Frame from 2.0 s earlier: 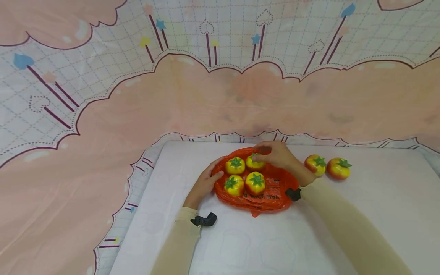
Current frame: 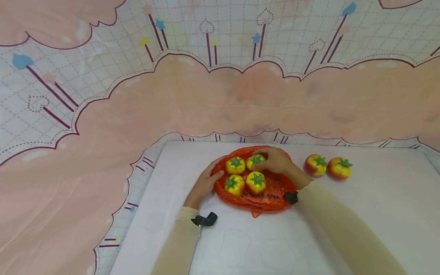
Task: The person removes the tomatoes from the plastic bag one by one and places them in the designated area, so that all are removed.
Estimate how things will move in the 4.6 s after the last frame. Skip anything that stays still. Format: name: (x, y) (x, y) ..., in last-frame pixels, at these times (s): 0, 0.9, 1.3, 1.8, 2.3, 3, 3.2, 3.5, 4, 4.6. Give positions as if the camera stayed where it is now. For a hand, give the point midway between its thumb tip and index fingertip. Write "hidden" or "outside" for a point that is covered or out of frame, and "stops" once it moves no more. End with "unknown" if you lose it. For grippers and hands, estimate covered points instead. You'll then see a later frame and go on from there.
yellow-red tomato: (256, 162) (259, 160) (263, 158) (269, 156) (277, 155) (289, 155) (293, 155) (299, 156) (308, 157) (319, 159)
right hand: (247, 161) (250, 158) (253, 156) (260, 152) (268, 152) (280, 151) (283, 151) (289, 151) (300, 152) (310, 153)

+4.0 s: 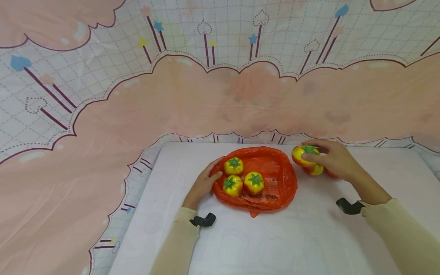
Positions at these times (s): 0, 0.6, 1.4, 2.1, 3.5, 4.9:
yellow-red tomato: (305, 156) (316, 158) (332, 157) (348, 157) (367, 165) (362, 170)
right hand: (297, 150) (307, 151) (325, 150) (342, 151) (362, 157) (357, 161)

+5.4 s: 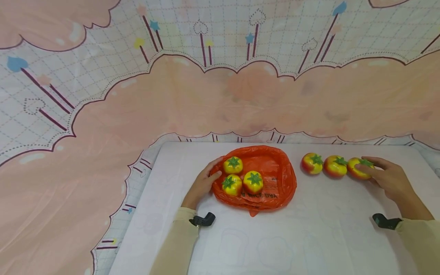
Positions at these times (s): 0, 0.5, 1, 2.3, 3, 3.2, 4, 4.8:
right hand: (356, 160) (357, 161) (356, 162) (364, 156) (361, 146) (353, 142) (316, 141) (293, 146)

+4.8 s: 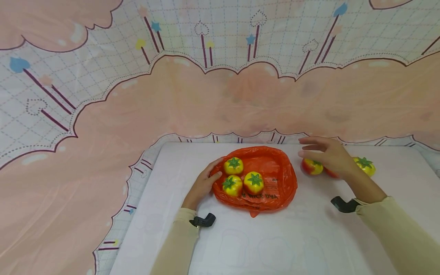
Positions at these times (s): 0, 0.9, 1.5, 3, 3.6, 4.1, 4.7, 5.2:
right hand: (294, 147) (276, 152) (266, 156) (248, 168) (243, 174) (242, 177) stops

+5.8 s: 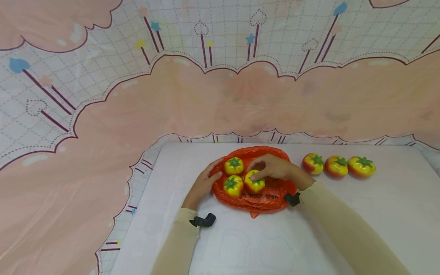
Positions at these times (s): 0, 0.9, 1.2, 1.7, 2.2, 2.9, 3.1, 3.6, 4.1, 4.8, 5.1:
yellow-red tomato: (255, 181) (258, 178) (262, 177) (271, 174) (281, 172) (299, 174) (304, 175) (319, 178) (335, 179) (357, 183) (367, 185)
right hand: (244, 176) (248, 172) (251, 171) (261, 167) (271, 166) (288, 167) (294, 168) (309, 170) (327, 169) (349, 173) (358, 176)

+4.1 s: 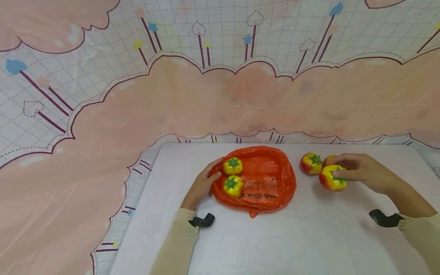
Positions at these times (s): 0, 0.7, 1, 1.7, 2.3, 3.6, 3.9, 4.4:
yellow-red tomato: (333, 178) (355, 182) (365, 184) (373, 186) stops
right hand: (325, 169) (347, 172) (356, 175) (369, 176) (369, 175) (368, 177) (369, 177) (372, 174)

